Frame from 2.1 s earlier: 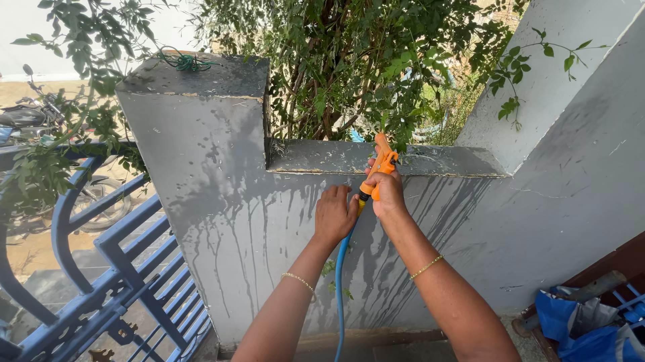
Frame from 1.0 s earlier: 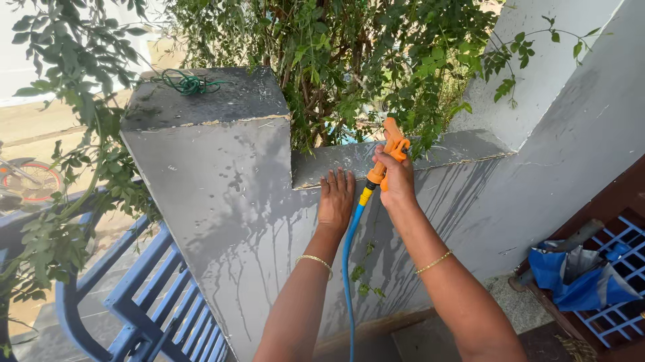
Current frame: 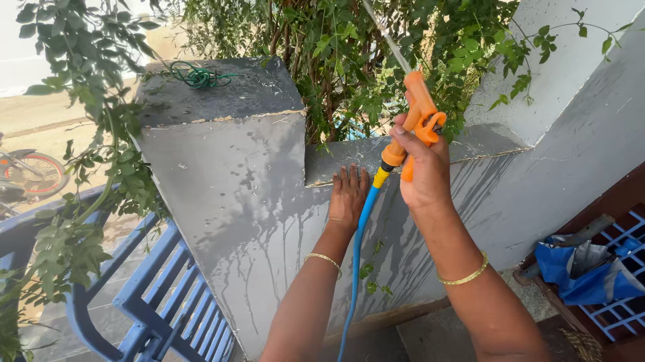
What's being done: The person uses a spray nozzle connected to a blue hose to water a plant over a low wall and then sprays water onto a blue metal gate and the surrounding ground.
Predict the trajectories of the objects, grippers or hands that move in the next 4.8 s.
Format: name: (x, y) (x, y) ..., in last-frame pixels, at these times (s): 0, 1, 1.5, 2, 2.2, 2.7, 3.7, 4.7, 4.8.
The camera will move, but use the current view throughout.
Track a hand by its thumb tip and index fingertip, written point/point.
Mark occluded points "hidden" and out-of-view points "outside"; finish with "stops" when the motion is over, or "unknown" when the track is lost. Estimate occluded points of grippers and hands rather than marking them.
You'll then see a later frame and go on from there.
orange spray nozzle: (413, 121) (517, 149) outside hidden hidden hidden hidden hidden hidden
blue garden hose: (356, 266) (363, 305) outside outside outside outside outside outside outside
left hand: (358, 191)/(361, 168) (384, 247)/(393, 254) (467, 335)/(465, 338) outside outside outside outside outside outside
right hand: (397, 129)/(411, 96) (493, 164)/(521, 110) outside unknown

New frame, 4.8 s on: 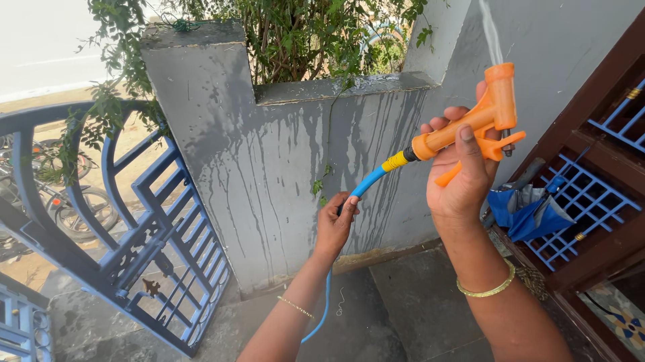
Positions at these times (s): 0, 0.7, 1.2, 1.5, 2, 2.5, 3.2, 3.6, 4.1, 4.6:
orange spray nozzle: (476, 125) (510, 139) (469, 144) (439, 151) (449, 160) (418, 161) (411, 168) (398, 169) (328, 163) (217, 156)
blue garden hose: (329, 277) (347, 279) (348, 288) (352, 293) (365, 298) (358, 302) (356, 307) (346, 305) (298, 303) (240, 303)
left hand: (355, 197)/(358, 201) (385, 205)/(388, 211) (373, 219)/(376, 227) (366, 229)/(372, 241) (385, 235)/(384, 253) (371, 240)/(371, 260) (368, 247)/(368, 267) (359, 248)/(361, 268) (307, 245)/(314, 263) (232, 235)/(244, 253)
right hand: (463, 130)/(485, 85) (502, 140)/(525, 108) (461, 146)/(478, 115) (431, 152)/(443, 126) (442, 157)/(451, 135) (410, 160)/(416, 142) (402, 165)/(408, 148) (388, 167)/(396, 150) (314, 163)/(324, 148) (198, 164)/(215, 148)

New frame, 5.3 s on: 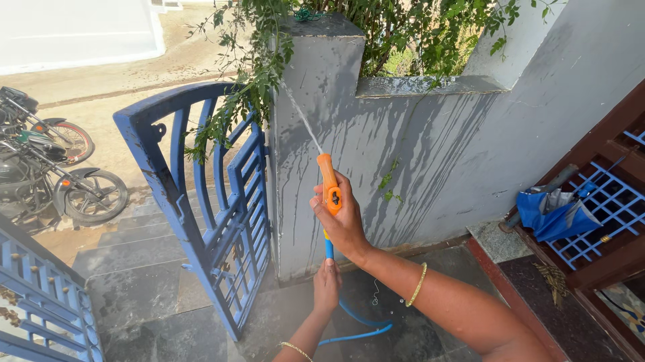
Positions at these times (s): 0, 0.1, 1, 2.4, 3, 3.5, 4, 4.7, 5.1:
orange spray nozzle: (330, 187) (330, 195) (300, 246) (362, 192) (391, 144) (392, 117) (470, 126) (529, 121) (505, 116)
blue garden hose: (345, 307) (346, 312) (346, 324) (365, 295) (394, 227) (388, 189) (431, 185) (483, 171) (473, 158)
leafy vine branch: (245, 101) (245, 101) (245, 101) (245, 101) (245, 101) (263, 77) (328, 76) (411, 38) (380, 44)
left hand: (328, 259)/(338, 273) (330, 265)/(340, 279) (330, 295)/(337, 301) (355, 256)/(356, 264) (278, 157)/(265, 147) (248, 116)/(243, 113) (345, 88)/(348, 84) (424, 43)/(419, 49) (388, 55)/(388, 56)
right hand: (315, 202)/(327, 173) (314, 210)/(326, 181) (293, 265)/(294, 231) (350, 210)/(355, 183) (381, 157)/(382, 136) (383, 128)/(386, 107) (461, 132)/(468, 113) (519, 126)/(527, 110) (497, 121)/(501, 107)

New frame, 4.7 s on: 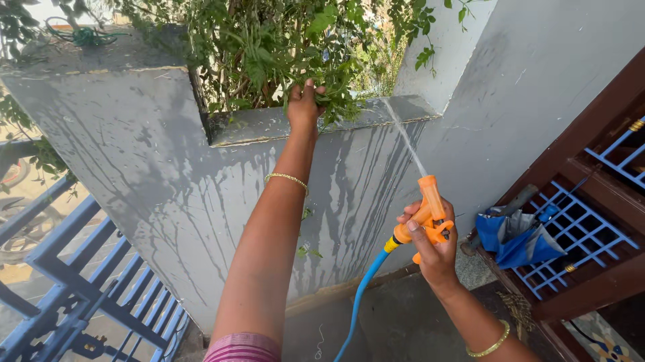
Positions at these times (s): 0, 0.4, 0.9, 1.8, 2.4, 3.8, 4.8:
orange spray nozzle: (426, 215) (400, 198) (363, 176) (342, 168) (321, 145) (336, 174) (239, 186)
blue garden hose: (358, 299) (352, 269) (332, 228) (319, 230) (290, 208) (318, 241) (199, 313)
leafy vine branch: (292, 75) (272, 77) (229, 74) (205, 62) hidden hidden hidden
left hand: (311, 80)/(310, 86) (284, 89)/(287, 89) (245, 99)/(235, 97) outside outside (259, 139)/(261, 135) (212, 241)/(226, 244)
right hand: (412, 222)/(424, 197) (390, 207)/(396, 184) (353, 185)/(357, 168) (334, 177)/(334, 158) (313, 153)/(318, 136) (327, 186)/(328, 164) (222, 197)/(236, 158)

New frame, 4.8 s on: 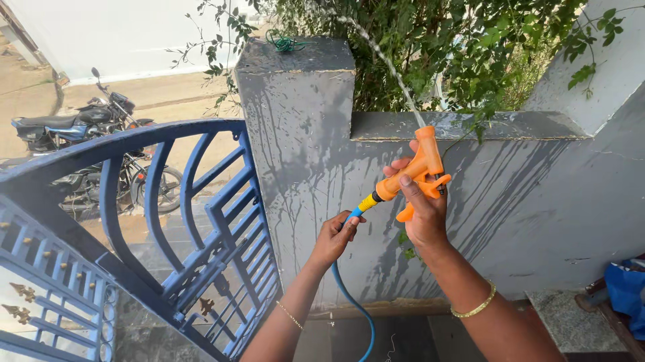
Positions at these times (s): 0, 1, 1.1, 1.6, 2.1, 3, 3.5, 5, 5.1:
orange spray nozzle: (418, 171) (448, 74) (446, 66) (458, 21) (447, 24) (459, 57) (454, 86) (515, 161) (531, 163)
blue garden hose: (337, 277) (331, 201) (331, 192) (318, 162) (319, 160) (352, 184) (374, 208) (449, 299) (461, 306)
left hand: (357, 218)/(364, 223) (369, 134)/(362, 145) (368, 124)/(362, 134) (370, 81)/(367, 88) (370, 87)/(367, 98) (394, 116)/(383, 133) (403, 144)/(398, 163) (472, 226)/(469, 245) (487, 228)/(481, 246)
right hand: (405, 177)/(417, 145) (437, 79)/(453, 52) (435, 72)/(452, 44) (446, 24)/(468, 1) (436, 23)/outside (454, 52)/(466, 36) (446, 83)/(453, 71) (509, 161)/(508, 147) (526, 164)/(523, 150)

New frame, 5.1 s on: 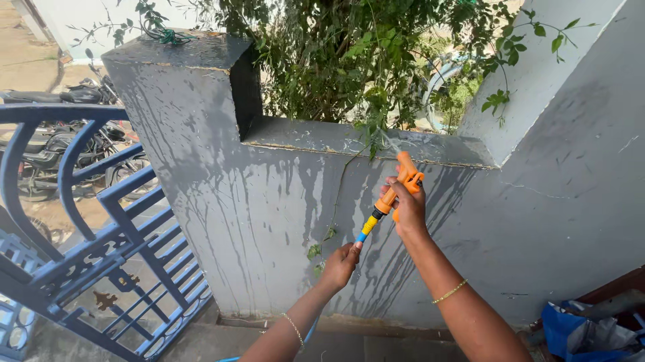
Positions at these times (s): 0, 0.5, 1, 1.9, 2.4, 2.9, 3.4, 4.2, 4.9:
orange spray nozzle: (401, 182) (462, 195) (485, 180) (459, 123) (461, 124) (450, 127) stops
blue garden hose: (315, 322) (395, 245) (406, 218) (409, 162) (375, 192) (364, 180) (371, 190) (370, 193) (374, 197)
left hand: (358, 245)/(354, 263) (399, 247)/(385, 265) (413, 218)/(400, 233) (418, 161)/(407, 175) (417, 151)/(400, 150) (408, 144)/(397, 147) (411, 151)/(397, 149) (410, 154)/(396, 152) (413, 156)/(403, 151)
right hand: (393, 182)/(399, 168) (458, 195)/(461, 180) (481, 178)/(489, 160) (477, 116)/(461, 110) (483, 120)/(463, 113) (459, 121)/(451, 118) (465, 116)/(452, 114) stops

